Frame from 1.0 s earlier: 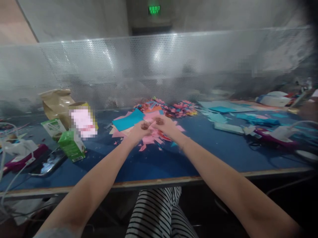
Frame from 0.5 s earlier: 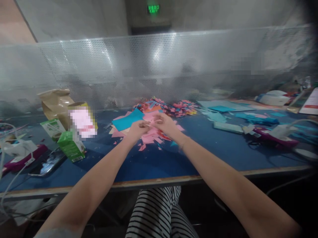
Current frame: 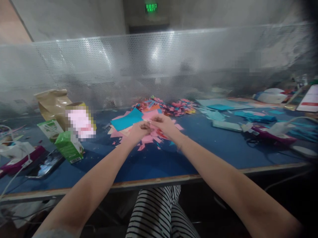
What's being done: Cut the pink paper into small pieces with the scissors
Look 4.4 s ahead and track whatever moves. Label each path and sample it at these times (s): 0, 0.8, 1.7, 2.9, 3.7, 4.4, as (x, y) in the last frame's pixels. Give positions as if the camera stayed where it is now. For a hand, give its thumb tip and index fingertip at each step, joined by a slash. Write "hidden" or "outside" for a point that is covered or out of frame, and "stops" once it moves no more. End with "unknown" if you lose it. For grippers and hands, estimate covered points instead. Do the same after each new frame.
right hand: (150, 122)/(152, 121) (152, 122)/(153, 122) (153, 122)/(154, 125) (152, 123)/(153, 127) (150, 125)/(155, 127) (149, 125)/(150, 123)

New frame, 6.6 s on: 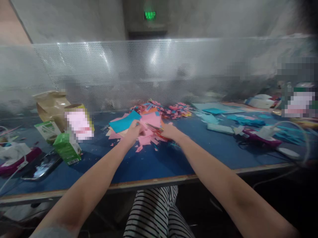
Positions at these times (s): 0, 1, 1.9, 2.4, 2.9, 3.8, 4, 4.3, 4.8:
scissors with red and yellow handles: (158, 131) (155, 129) (152, 128) (155, 124) (158, 120) (156, 129) (157, 134) stops
left hand: (143, 125)/(141, 124) (140, 119)/(139, 122) (140, 119)/(138, 122) (140, 120)/(138, 123) (146, 124)/(142, 126) (147, 127)/(143, 127) (147, 126)/(142, 127) (148, 126)/(143, 128) (141, 126)/(139, 125)
right hand: (157, 132)/(162, 132) (149, 130)/(150, 133) (147, 131)/(156, 136) unknown

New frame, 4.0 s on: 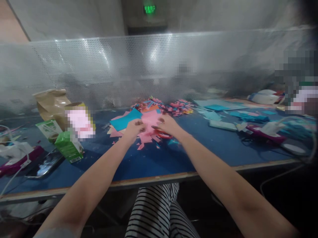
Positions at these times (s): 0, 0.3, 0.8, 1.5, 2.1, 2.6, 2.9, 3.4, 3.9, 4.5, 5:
left hand: (149, 124)/(144, 125) (150, 124)/(144, 126) (142, 124)/(140, 123) (148, 125)/(143, 123) (147, 125)/(146, 122) (149, 129)/(148, 124) (147, 128)/(146, 124) (148, 126)/(147, 124) (149, 126)/(147, 127) (149, 125)/(147, 125) (147, 127)/(147, 122)

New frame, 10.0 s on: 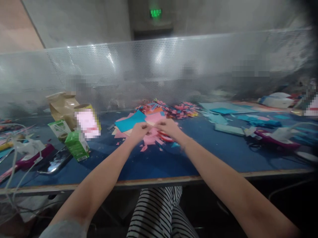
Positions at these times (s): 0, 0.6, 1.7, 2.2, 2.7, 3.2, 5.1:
piece of pink paper: (152, 126) (153, 129) (153, 126) (154, 126) (154, 126) (154, 126) (139, 120)
left hand: (152, 127)/(151, 130) (150, 128)/(149, 131) (154, 127)/(153, 128) (154, 127)/(154, 128) (154, 129)/(153, 129) (155, 129)/(152, 127) (140, 121)/(136, 121)

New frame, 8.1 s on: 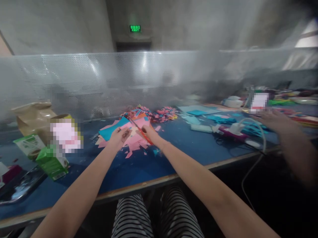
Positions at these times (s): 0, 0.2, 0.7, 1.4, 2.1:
scissors with red and yellow handles: (142, 131) (144, 129) (155, 131) (156, 128) (156, 128)
piece of pink paper: (126, 128) (127, 128) (129, 131) (136, 130) (134, 129)
left hand: (129, 128)/(124, 130) (129, 128)/(124, 129) (131, 131)/(128, 130) (137, 132)/(132, 131) (134, 130)/(130, 130)

